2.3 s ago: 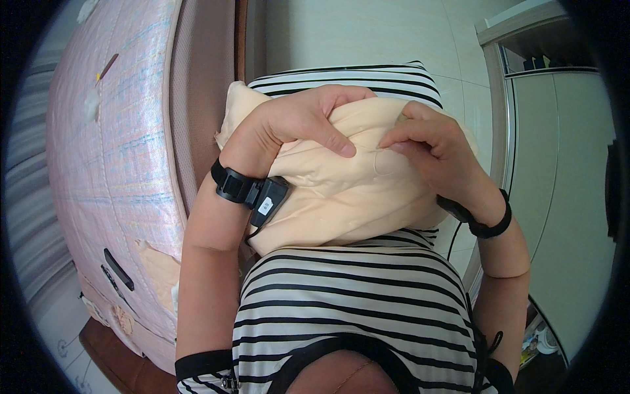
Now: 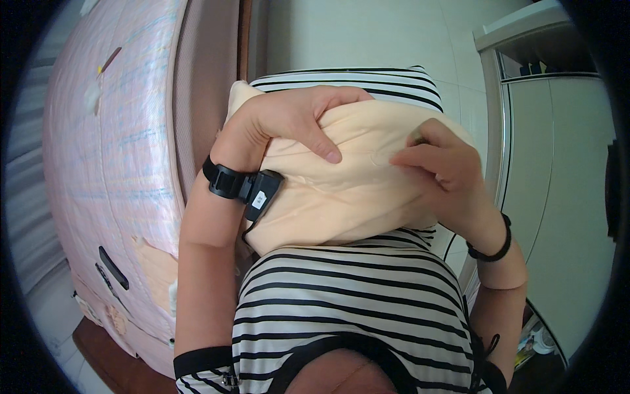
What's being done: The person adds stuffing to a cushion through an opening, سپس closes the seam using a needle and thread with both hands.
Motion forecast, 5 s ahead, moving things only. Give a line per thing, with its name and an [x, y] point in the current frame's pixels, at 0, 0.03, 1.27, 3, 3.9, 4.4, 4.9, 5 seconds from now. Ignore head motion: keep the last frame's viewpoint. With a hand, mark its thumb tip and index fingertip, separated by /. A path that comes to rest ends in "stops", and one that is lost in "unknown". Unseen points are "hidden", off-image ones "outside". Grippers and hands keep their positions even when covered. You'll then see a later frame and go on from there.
sewing needle with white thread: [390, 164] [384, 160] [373, 152] hidden hidden hidden hidden hidden
left hand: [342, 171]/[380, 121] [343, 170]/[381, 120] [347, 161]/[381, 116] [345, 150]/[379, 107] [348, 100]/[362, 72] [262, 127]/[262, 86] [251, 131]/[247, 123] [246, 130]/[241, 126]
right hand: [421, 161]/[411, 153] [404, 164]/[394, 158] [393, 156]/[385, 151] unknown

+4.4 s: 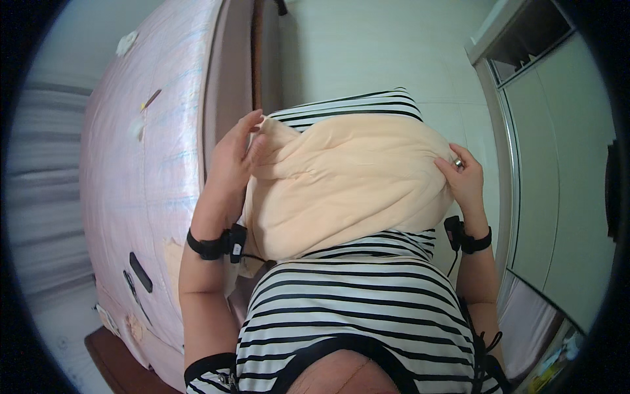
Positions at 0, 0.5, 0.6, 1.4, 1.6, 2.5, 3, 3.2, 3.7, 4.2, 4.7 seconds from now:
cream plush cushion: [345, 180] [344, 181] [345, 178] [346, 195] [339, 198] [329, 187] [329, 181] [329, 179] [329, 182] [337, 177] [329, 165]
left hand: [267, 151]/[266, 121] [262, 157]/[258, 150] [256, 155]/[253, 152] [272, 214]/[247, 190] [268, 224]/[249, 195] [245, 144]/[242, 147] [315, 196]/[314, 161] [313, 208]/[310, 164] [292, 191]/[291, 165] [265, 111]/[261, 105] [286, 145]/[282, 120]
right hand: [435, 157]/[445, 148] [476, 148]/[481, 152] [498, 151]/[502, 153] [422, 232]/[422, 207] [392, 238]/[386, 234] [397, 128]/[400, 120] [375, 194]/[370, 182] [379, 197]/[376, 181] [385, 141]/[382, 115] [386, 101]/[391, 97] [393, 143]/[389, 130]

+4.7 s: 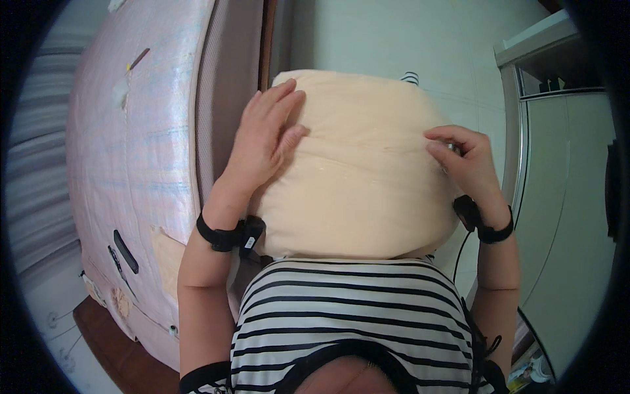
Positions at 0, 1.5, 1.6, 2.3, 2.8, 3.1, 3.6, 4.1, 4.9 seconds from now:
cream plush cushion: [354, 164] [354, 165] [353, 165] [333, 167] [331, 172] [331, 172] [346, 170] [350, 176] [319, 178]
left hand: [305, 132]/[303, 100] [341, 166]/[343, 134] [339, 162]/[342, 127] [281, 146]/[280, 113] [270, 137]/[266, 127] [269, 131]/[267, 121] [328, 175]/[326, 120] [296, 152]/[289, 104] [273, 181]/[269, 174]
right hand: [429, 151]/[426, 134] [380, 175]/[390, 164] [382, 172]/[395, 163] [399, 160]/[414, 159] [408, 156]/[422, 157] [406, 157]/[421, 157] [415, 169]/[425, 162] [428, 185]/[430, 168] [337, 177]/[347, 174]

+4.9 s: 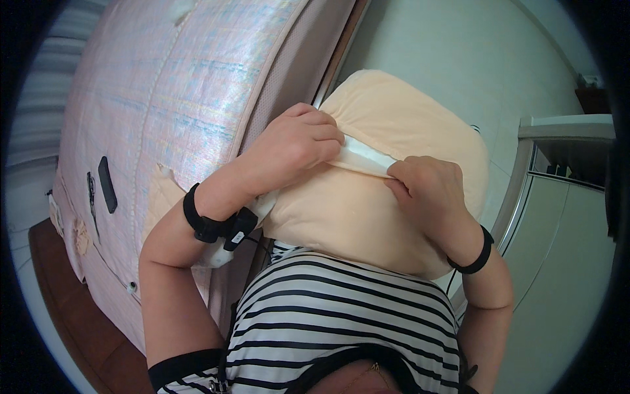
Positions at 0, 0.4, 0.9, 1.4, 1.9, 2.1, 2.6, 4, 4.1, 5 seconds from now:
cream plush cushion: [376, 177] [374, 176] [377, 176] [381, 174] [378, 173] [377, 179] [378, 177] [376, 177] [375, 177] [390, 180]
sewing needle with white thread: hidden hidden hidden hidden hidden hidden [393, 204] hidden hidden [442, 175]
left hand: [326, 163]/[329, 155] [324, 163]/[328, 152] [336, 177]/[336, 162] [347, 168]/[343, 161] [362, 176]/[367, 152] [368, 168]/[369, 156] [340, 150]/[343, 139] [348, 126]/[342, 117] [348, 113]/[343, 105] [371, 141]/[375, 132]
right hand: [391, 182]/[401, 183] [393, 192]/[399, 196] [388, 199]/[394, 202] [392, 213]/[398, 212] [391, 209]/[397, 210] [393, 205]/[400, 206] [390, 199]/[402, 203] [411, 164]/[422, 164] [414, 160]/[424, 159] [433, 175]/[439, 177]

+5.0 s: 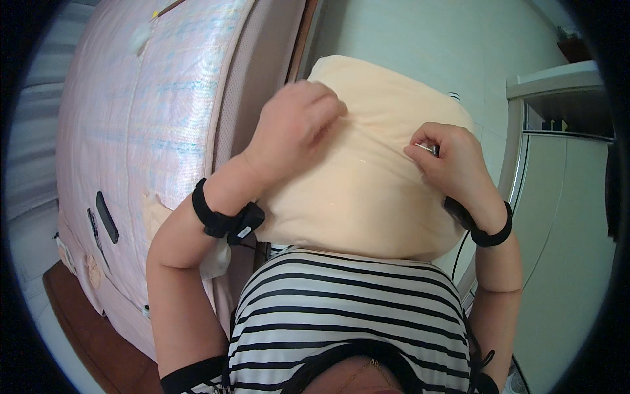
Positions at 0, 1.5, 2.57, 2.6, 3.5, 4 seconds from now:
cream plush cushion: [367, 163] [382, 169] [391, 166] [392, 166] [384, 164] [379, 166]
sewing needle with white thread: [423, 148] hidden [436, 167] [436, 165] [434, 165] [431, 165]
left hand: [339, 127]/[340, 116] [374, 234]/[400, 200] [379, 158]/[380, 149] [380, 157]/[381, 147] [344, 108]/[339, 79] [354, 139]/[369, 63]
right hand: [413, 150]/[421, 150] [427, 144]/[428, 121] [427, 171]/[433, 169] [427, 170]/[433, 168] [426, 165]/[426, 163] [425, 165]/[424, 163]

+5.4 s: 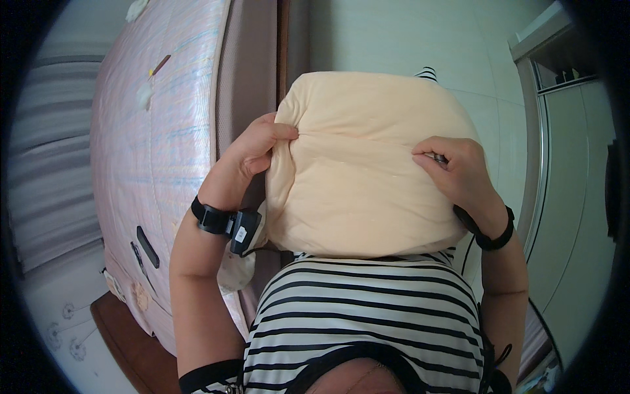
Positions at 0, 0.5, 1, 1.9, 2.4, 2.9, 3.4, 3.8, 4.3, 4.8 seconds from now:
cream plush cushion: [368, 164] [383, 166] [398, 167] [413, 165] [400, 170] [397, 173] [399, 172] [400, 171] [407, 167] [409, 169]
sewing needle with white thread: [427, 155] [424, 159] [423, 162] [444, 166] [441, 173] [436, 170] [431, 170] [427, 170] [429, 172] [434, 172]
left hand: [301, 129]/[312, 122] [333, 150]/[344, 127] [375, 145]/[384, 134] [377, 165]/[393, 135] [353, 169]/[376, 136] [340, 170]/[368, 130] [342, 173]/[373, 129] [345, 173]/[375, 127] [347, 175]/[382, 129] [350, 174]/[383, 128]
right hand: [419, 158]/[420, 156] [416, 163]/[417, 159] [415, 165]/[415, 158] [444, 169]/[441, 152] [458, 179]/[446, 173] [453, 176]/[446, 166] [446, 179]/[441, 172] [443, 176]/[440, 171] [440, 172]/[436, 170] [445, 176]/[438, 171]

